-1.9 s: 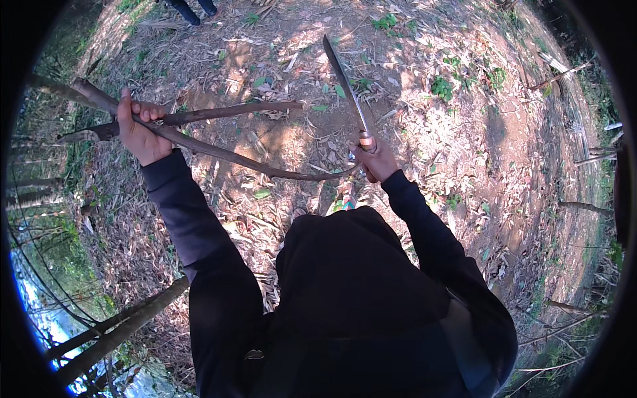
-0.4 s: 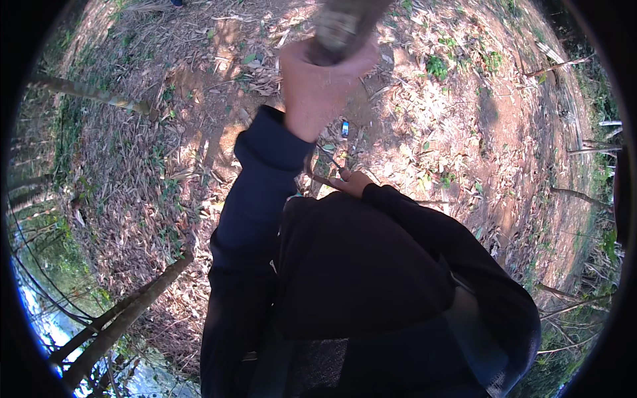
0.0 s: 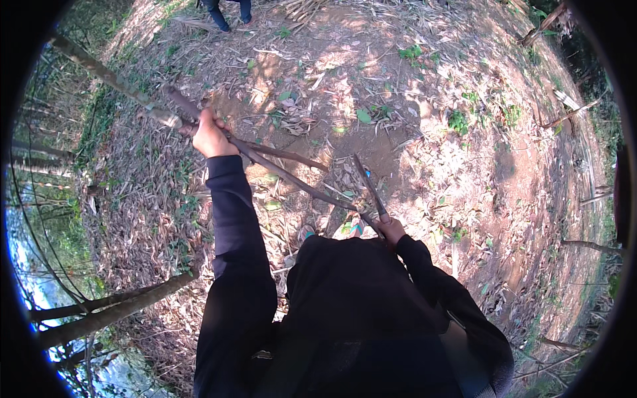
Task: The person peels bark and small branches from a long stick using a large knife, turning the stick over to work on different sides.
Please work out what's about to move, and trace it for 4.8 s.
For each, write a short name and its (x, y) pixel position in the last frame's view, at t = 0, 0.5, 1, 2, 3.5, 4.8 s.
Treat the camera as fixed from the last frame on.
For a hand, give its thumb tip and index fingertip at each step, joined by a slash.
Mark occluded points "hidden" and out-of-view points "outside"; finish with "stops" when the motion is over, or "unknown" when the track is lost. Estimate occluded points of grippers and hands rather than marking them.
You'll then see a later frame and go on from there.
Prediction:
large knife with wooden handle: (371, 189) (403, 166) (346, 203) (236, 300) (190, 381) (157, 341)
bunch of trimmed brown sticks: (269, 161) (241, 258) (277, 309) (272, 385) outside hidden
left hand: (211, 114)/(216, 123) (196, 266)/(205, 265) (273, 305)/(261, 304) (254, 380)/(254, 379) outside (192, 370)/(195, 369)
right hand: (376, 220)/(378, 224) (406, 192)/(410, 199) (367, 208)/(369, 201) (247, 298)/(246, 288) (201, 381)/(199, 378) (163, 351)/(164, 349)

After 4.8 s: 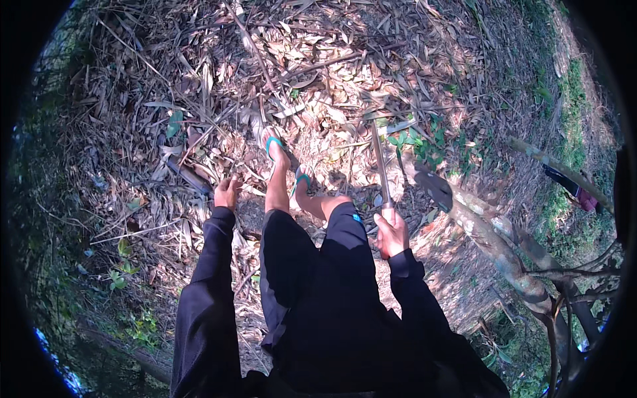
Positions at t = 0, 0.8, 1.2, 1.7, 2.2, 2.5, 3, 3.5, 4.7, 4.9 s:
large knife with wooden handle: (382, 174) (363, 165) (376, 151) (327, 204) (309, 241) (341, 249) (352, 252) (367, 253) (90, 362) hidden
long stick with side twigs: (318, 66) (325, 55) (334, 111) (227, 310) (231, 352) (307, 287) (237, 240) (250, 266) outside hidden
left hand: (235, 176)/(236, 178) (250, 110)/(244, 109) (166, 172)/(157, 171) (128, 233)/(122, 225) (131, 231)/(122, 226) (208, 212)/(188, 200) (153, 239)/(158, 226) (206, 218)/(217, 210) unknown
right hand: (376, 215)/(380, 217) (353, 194)/(353, 200) (365, 200)/(376, 204) (334, 240)/(344, 231) (332, 297)/(348, 286) (364, 300)/(379, 299) (357, 277)/(368, 274) (372, 290)/(382, 284) (146, 376)/(142, 369) outside

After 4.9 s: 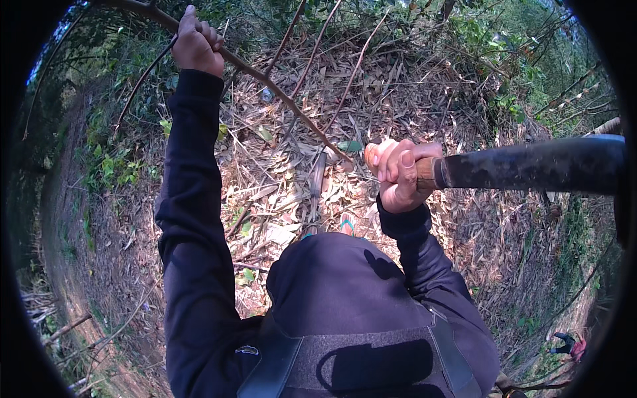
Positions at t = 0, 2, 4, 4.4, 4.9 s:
large knife with wooden handle: (527, 166) (378, 131) (362, 142) (346, 74) (345, 108)
long stick with side twigs: (244, 68) hidden (289, 62) (315, 74) (312, 129)
right hand: (408, 156)/(407, 157) (388, 161)/(386, 150) (384, 186)/(386, 182) (330, 123)/(327, 121) (353, 150)/(358, 149)

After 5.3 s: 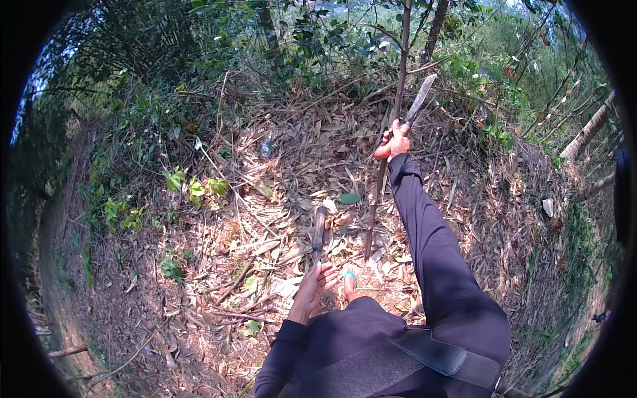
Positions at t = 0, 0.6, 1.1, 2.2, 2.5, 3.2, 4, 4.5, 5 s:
large knife with wooden handle: (418, 103) (391, 180) (359, 252) (391, 208) (384, 200) (394, 204) (391, 167) (369, 181) (377, 189)
long stick with side twigs: (396, 111) (317, 234) (244, 212) hidden hidden (377, 165) (299, 165) (281, 146) (179, 181)
left hand: (317, 264)/(330, 266) (191, 295)/(207, 291) (122, 199)/(144, 206) unknown
right hand: (397, 120)/(391, 130) (343, 222)/(324, 232) (368, 280)/(373, 272) (416, 227)/(416, 222) (409, 227)/(413, 226) (415, 227)/(420, 220) (408, 186)/(414, 188) (386, 188)/(394, 190) (388, 223)/(393, 224)

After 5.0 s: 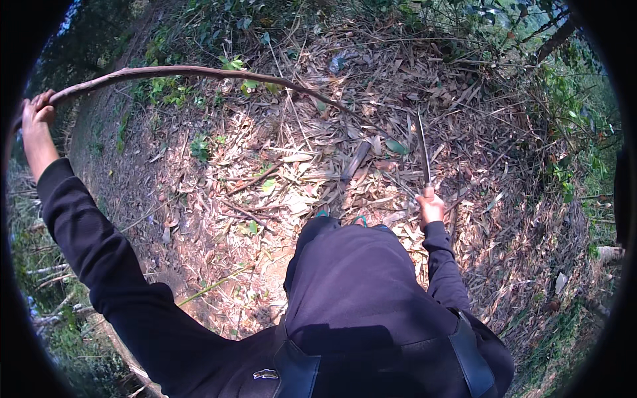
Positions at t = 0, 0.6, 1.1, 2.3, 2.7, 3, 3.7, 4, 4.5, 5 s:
large knife with wooden handle: (424, 155) (309, 136) (239, 99) (258, 186) (266, 215) (251, 132) (249, 125) (319, 160) (305, 160) (304, 158)
long stick with side twigs: (209, 72) (213, 135) (178, 143) (190, 200) (197, 165) (179, 191) (217, 187) (200, 173) (200, 151) (225, 204)
left hand: (40, 101)/(46, 103) (129, 140)/(146, 144) (93, 159)/(108, 168) (91, 163)/(94, 181) (121, 95)/(125, 116) (145, 172)/(157, 171) (175, 182)/(189, 180) (140, 173)/(154, 171) (124, 136)/(140, 139) (121, 206)/(133, 210)
right hand: (417, 196)/(421, 200) (324, 192)/(331, 191) (245, 148)/(257, 149) (279, 220)/(290, 225) (290, 233)/(303, 229) (263, 179)/(275, 179) (254, 159)/(267, 148) (332, 206)/(338, 204) (325, 192)/(330, 190) (329, 188)/(343, 188)

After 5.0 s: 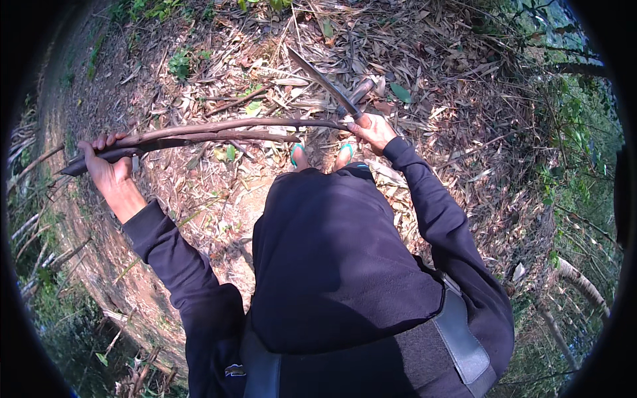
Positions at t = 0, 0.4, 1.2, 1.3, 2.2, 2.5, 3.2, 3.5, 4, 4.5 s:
large knife with wooden handle: (327, 86) (352, 124) (300, 117) (298, 116) (367, 228) (355, 222) (492, 280) (456, 254) (423, 214) (424, 228)
long stick with side twigs: (224, 131) (221, 145) (199, 143) (196, 148) (222, 131) hidden hidden hidden hidden hidden
curved dark branch: (478, 148) (478, 148) (478, 148) (478, 148) (478, 148) (478, 148) (478, 148) (478, 148) (478, 148) (473, 163)
left hand: (81, 142)/(97, 144) (120, 132)/(141, 138) (123, 133)/(133, 138) (133, 145)/(142, 149) (225, 139)/(226, 123) (299, 143)/(300, 140) (336, 144)/(336, 144) (388, 154)/(382, 149) (422, 174)/(422, 175) (430, 177)/(431, 177)
right hand: (351, 127)/(365, 130) (366, 159)/(380, 160) (338, 160)/(350, 150) (328, 165)/(340, 158) (349, 247)/(360, 254) (339, 240)/(339, 245) (471, 284)/(475, 288) (442, 253)/(439, 253) (417, 214)/(413, 215) (419, 226)/(415, 228)

